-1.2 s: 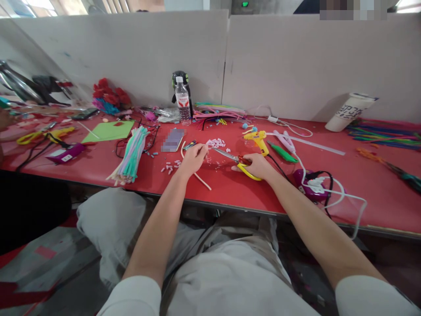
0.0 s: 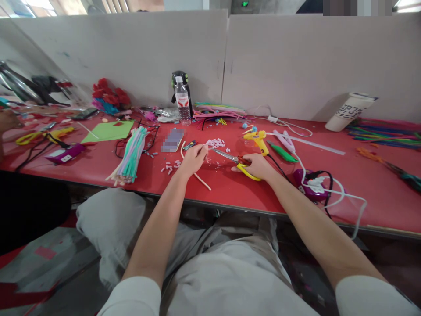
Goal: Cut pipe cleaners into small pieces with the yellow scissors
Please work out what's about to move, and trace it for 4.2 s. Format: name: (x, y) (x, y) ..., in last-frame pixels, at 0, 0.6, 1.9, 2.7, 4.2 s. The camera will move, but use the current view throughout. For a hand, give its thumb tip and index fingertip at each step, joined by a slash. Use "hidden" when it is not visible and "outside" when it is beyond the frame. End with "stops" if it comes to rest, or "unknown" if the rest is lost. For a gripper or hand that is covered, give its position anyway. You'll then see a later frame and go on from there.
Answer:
short pink pipe cleaner piece: (209, 147) (209, 146) (201, 149) (206, 144) (209, 147)
left hand: (208, 146)/(206, 157) (208, 146)/(206, 157) (200, 147)/(196, 157) (203, 147)/(203, 146) (209, 148)/(208, 151)

